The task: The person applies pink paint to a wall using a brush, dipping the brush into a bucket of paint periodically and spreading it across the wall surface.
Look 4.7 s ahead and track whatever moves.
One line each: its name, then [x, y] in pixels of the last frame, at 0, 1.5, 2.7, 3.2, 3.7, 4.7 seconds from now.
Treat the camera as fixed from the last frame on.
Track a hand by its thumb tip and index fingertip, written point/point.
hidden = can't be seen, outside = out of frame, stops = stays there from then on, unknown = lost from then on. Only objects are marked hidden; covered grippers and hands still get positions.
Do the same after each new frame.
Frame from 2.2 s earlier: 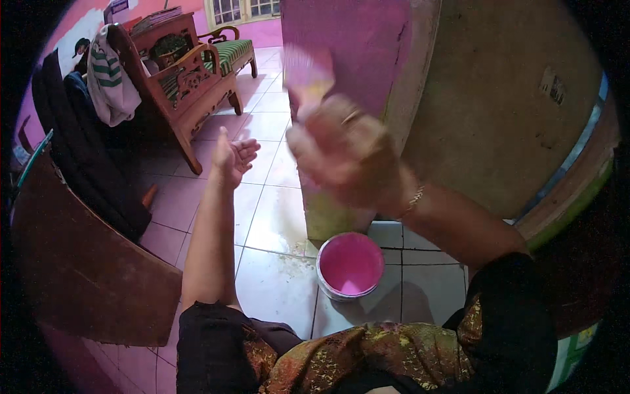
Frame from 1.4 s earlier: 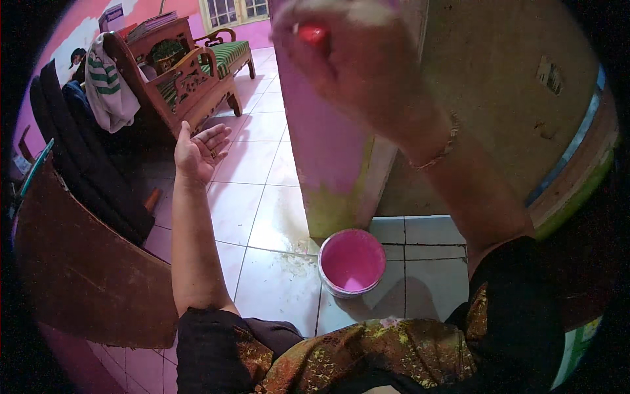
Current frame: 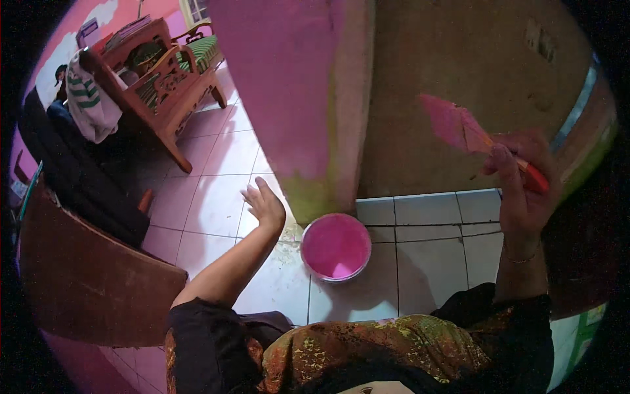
paintbrush with red-tipped handle: [479, 141] [527, 145] [297, 148] [272, 147] [285, 192] [289, 200]
left hand: [261, 176]/[248, 183] [370, 202]/[369, 156] [253, 225]/[251, 231] [261, 226]/[258, 233] [265, 223]/[263, 229] [262, 212]/[261, 220]
right hand: [503, 154]/[499, 148] [544, 153]/[542, 148] [300, 173]/[291, 167] [279, 163]/[277, 161] [286, 196]/[286, 194] [299, 206]/[295, 204]

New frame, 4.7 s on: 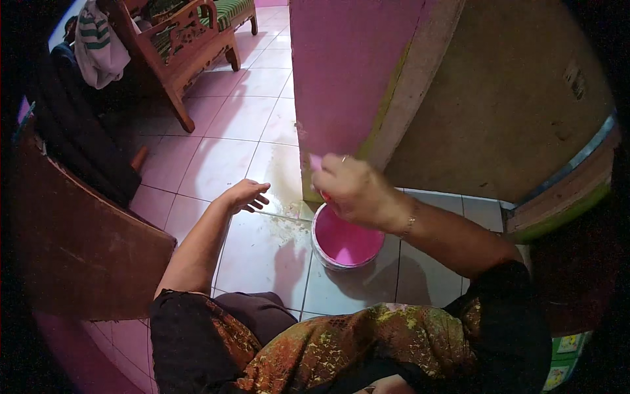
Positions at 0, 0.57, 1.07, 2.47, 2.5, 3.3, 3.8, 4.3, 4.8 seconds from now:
paintbrush with red-tipped handle: [320, 174] [382, 24] [334, 173] outside outside hidden [310, 171] [305, 160] [306, 170]
right hand: [330, 182]/[328, 180] [362, 63]/[362, 47] [343, 185]/[340, 181] outside outside unknown

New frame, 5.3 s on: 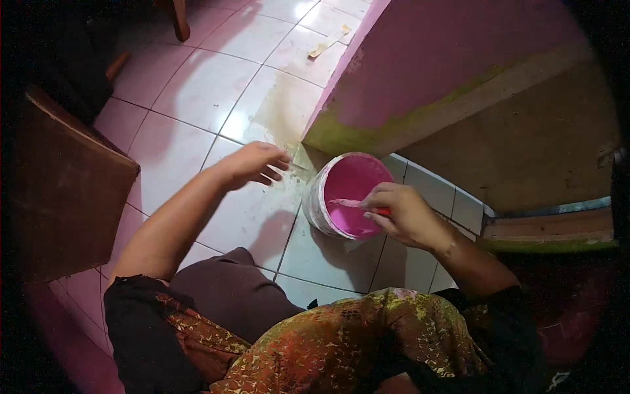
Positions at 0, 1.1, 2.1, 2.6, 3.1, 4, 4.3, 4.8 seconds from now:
paintbrush with red-tipped handle: [360, 205] [339, 193] [381, 218] [364, 220] [368, 181] [385, 148] [367, 173] [379, 163]
white bucket of pink paint: [351, 196] [353, 195] [351, 195] [323, 196] [289, 209] [283, 211] stops
left hand: [286, 150]/[287, 160] [320, 180]/[317, 190] [319, 195]/[313, 193] [284, 188]/[282, 186] [245, 200]/[248, 198] [240, 205]/[241, 200] stops
right hand: [373, 215]/[368, 207] [346, 200]/[335, 195] [412, 224]/[403, 218] [387, 235]/[380, 225] [374, 197]/[372, 196] [388, 157]/[386, 157] [368, 178]/[365, 178] [390, 183]/[387, 162]

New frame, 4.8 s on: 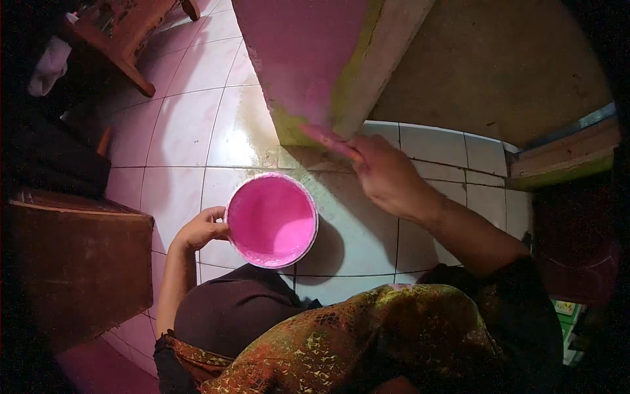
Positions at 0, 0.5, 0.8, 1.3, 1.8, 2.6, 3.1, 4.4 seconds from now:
paintbrush with red-tipped handle: [338, 146] [329, 132] [329, 150] [337, 127] [373, 48] [418, 13] [347, 138] outside
right hand: [357, 163]/[348, 141] [347, 150]/[329, 134] [343, 159]/[323, 144] [356, 144]/[341, 125] [391, 104]/[374, 57] [437, 73]/[410, 25] [366, 161]/[356, 133] [500, 69]/[519, 1]

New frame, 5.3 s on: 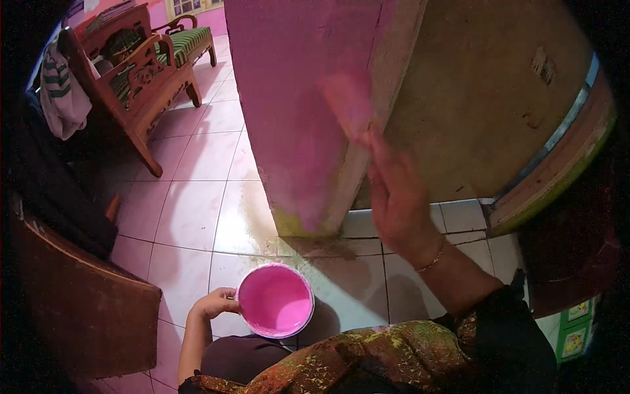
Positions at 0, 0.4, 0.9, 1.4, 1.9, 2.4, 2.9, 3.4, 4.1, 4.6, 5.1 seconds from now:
paintbrush with red-tipped handle: [361, 128] [367, 162] [341, 214] [377, 98] [389, 112] [332, 231] [390, 97] [330, 221] [298, 199] [285, 216] [286, 224]
right hand: [374, 179]/[367, 143] [362, 219]/[358, 175] [349, 241]/[346, 213] [376, 161]/[374, 118] [391, 172]/[379, 123] [338, 243]/[325, 226] [421, 152]/[405, 97] [351, 257]/[333, 226] [312, 215]/[291, 200] [301, 224]/[280, 213] [296, 228]/[279, 218]

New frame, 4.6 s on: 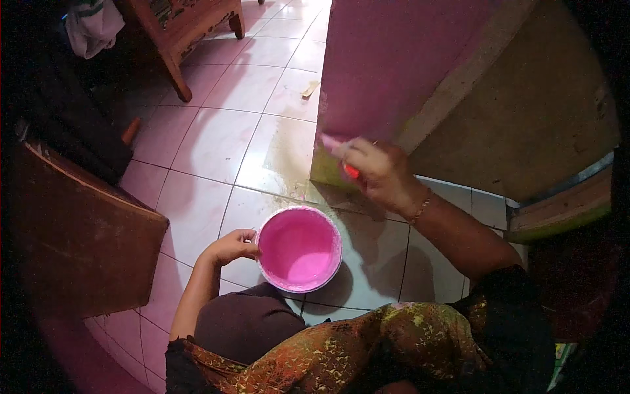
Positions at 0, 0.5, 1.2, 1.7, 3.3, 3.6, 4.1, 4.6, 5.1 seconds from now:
paintbrush with red-tipped handle: [342, 155] [336, 165] [335, 126] [332, 186] [323, 185] [341, 166] [337, 176] [355, 175] [320, 240]
white bucket of pink paint: [298, 249] [300, 249] [299, 250] [292, 252] [279, 251] [278, 253] [278, 254] [281, 253] [317, 242]
left hand: [261, 251]/[264, 247] [263, 251]/[265, 247] [262, 253]/[262, 250] [258, 258]/[262, 252] [244, 251]/[246, 249] [242, 254]/[243, 252] [243, 256]/[242, 255] [244, 254]/[241, 253] [281, 238]/[273, 242]
right hand: [356, 168]/[337, 150] [345, 172]/[329, 157] [348, 151]/[330, 124] [338, 210]/[334, 201] [321, 204]/[326, 201] [346, 183]/[348, 178] [344, 195]/[335, 185] [361, 191]/[356, 179] [331, 249]/[316, 247]

